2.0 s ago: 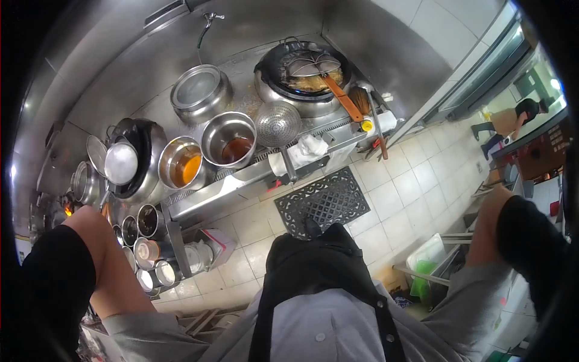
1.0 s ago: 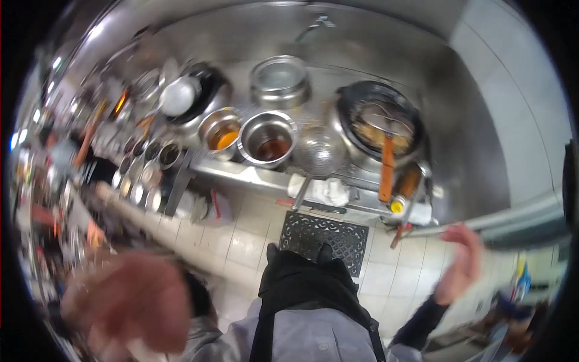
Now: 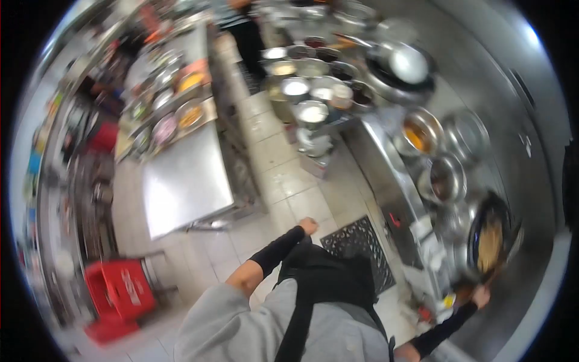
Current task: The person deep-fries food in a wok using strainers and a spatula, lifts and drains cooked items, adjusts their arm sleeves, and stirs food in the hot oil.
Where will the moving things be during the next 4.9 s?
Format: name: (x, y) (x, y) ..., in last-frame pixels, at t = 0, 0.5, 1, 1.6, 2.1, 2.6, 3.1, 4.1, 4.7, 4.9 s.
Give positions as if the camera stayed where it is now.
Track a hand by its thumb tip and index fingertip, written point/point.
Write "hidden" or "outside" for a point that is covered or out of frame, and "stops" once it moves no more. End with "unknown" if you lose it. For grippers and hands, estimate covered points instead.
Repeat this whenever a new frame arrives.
wire mesh strainer with wooden handle: (507, 257) (504, 269) (498, 268) (515, 261) (502, 232) (505, 254) (506, 268) (491, 253) stops
left hand: (314, 228)/(314, 227) (291, 226)/(292, 226) (301, 221)/(302, 221) (304, 225)/(306, 225) (310, 219)/(311, 219) (302, 226)/(304, 225) (302, 226)/(305, 225) (298, 256)/(297, 253) (288, 257)/(290, 253) (284, 258)/(282, 259)
right hand: (481, 281)/(480, 283) (485, 278)/(482, 278) (482, 285)/(482, 281) (489, 287)/(489, 285) (482, 271)/(481, 270) (477, 286)/(478, 283) (489, 287)/(486, 288) (426, 253)/(427, 252) (373, 257)/(372, 250) (375, 253)/(374, 255)

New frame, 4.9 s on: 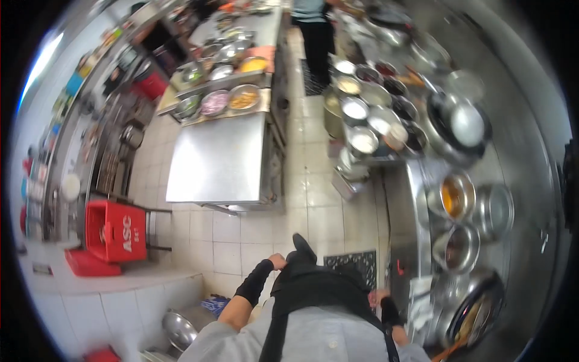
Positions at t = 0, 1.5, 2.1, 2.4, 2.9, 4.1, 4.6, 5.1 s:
left hand: (287, 267)/(284, 267) (350, 156)/(358, 142) (280, 148)/(282, 148) (266, 182)/(266, 183) stops
right hand: (370, 291)/(369, 293) (318, 183)/(321, 185) (335, 194)/(336, 196) (366, 209)/(370, 209) (364, 198)/(366, 199) (355, 157)/(334, 150) (349, 158)/(341, 155) (350, 162)/(339, 157)

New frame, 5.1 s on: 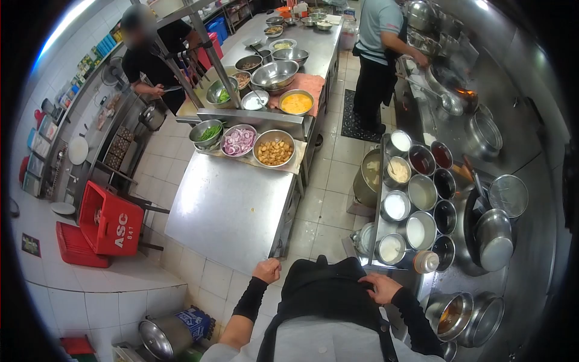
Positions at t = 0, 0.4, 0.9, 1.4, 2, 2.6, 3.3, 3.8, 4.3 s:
left hand: (276, 266)/(277, 268) (277, 267)/(277, 269) (277, 267)/(277, 267) (281, 297)/(279, 298) (268, 341)/(270, 341) (245, 351)/(247, 350) (198, 350)/(198, 348) (244, 342)/(246, 340) (223, 341)/(234, 338)
right hand: (369, 292)/(361, 281) (374, 296)/(361, 283) (330, 265)/(321, 258) (244, 353)/(240, 352) outside outside outside (286, 297)/(286, 294) (292, 292)/(291, 292)

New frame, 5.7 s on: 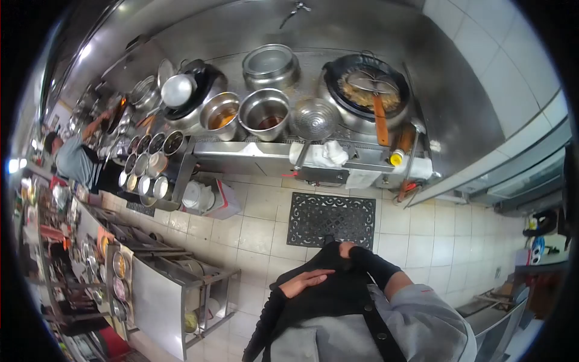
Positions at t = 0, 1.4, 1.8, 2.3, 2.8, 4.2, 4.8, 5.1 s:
left hand: (324, 278)/(333, 272) (232, 299)/(238, 299) (179, 318)/(190, 305) (143, 282)/(150, 274) (135, 277)/(141, 272) (50, 273)/(52, 275) (109, 264)/(108, 260) (141, 262)/(141, 257)
right hand: (341, 254)/(341, 253) (252, 262)/(252, 262) (227, 262)/(231, 261) (218, 247)/(222, 246) unknown

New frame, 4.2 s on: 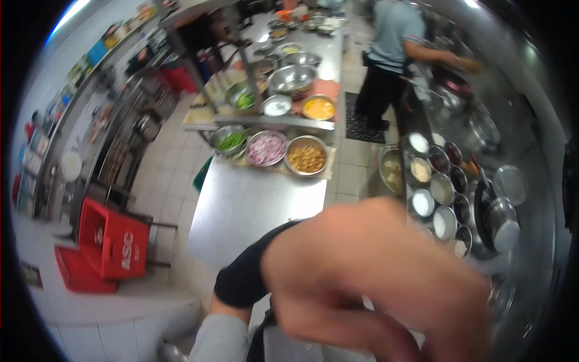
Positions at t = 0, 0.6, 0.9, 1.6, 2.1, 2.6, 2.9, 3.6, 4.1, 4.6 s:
left hand: (428, 336)/(411, 328) (347, 238)/(358, 241) (338, 244)/(345, 245) (352, 288)/(362, 287) (375, 318)/(373, 318) (377, 312)/(369, 309) (379, 316)/(369, 308) (349, 263)/(352, 262) (315, 254)/(321, 250) (291, 237)/(301, 229)

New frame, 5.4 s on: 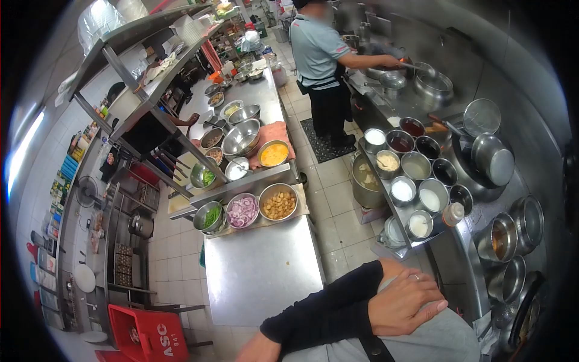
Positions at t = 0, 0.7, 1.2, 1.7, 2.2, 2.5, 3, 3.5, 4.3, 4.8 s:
left hand: (440, 307)/(439, 303) (415, 303)/(437, 286) (415, 301)/(435, 288) (438, 334)/(454, 327) unknown
right hand: outside outside outside outside/(246, 353) outside outside outside unknown

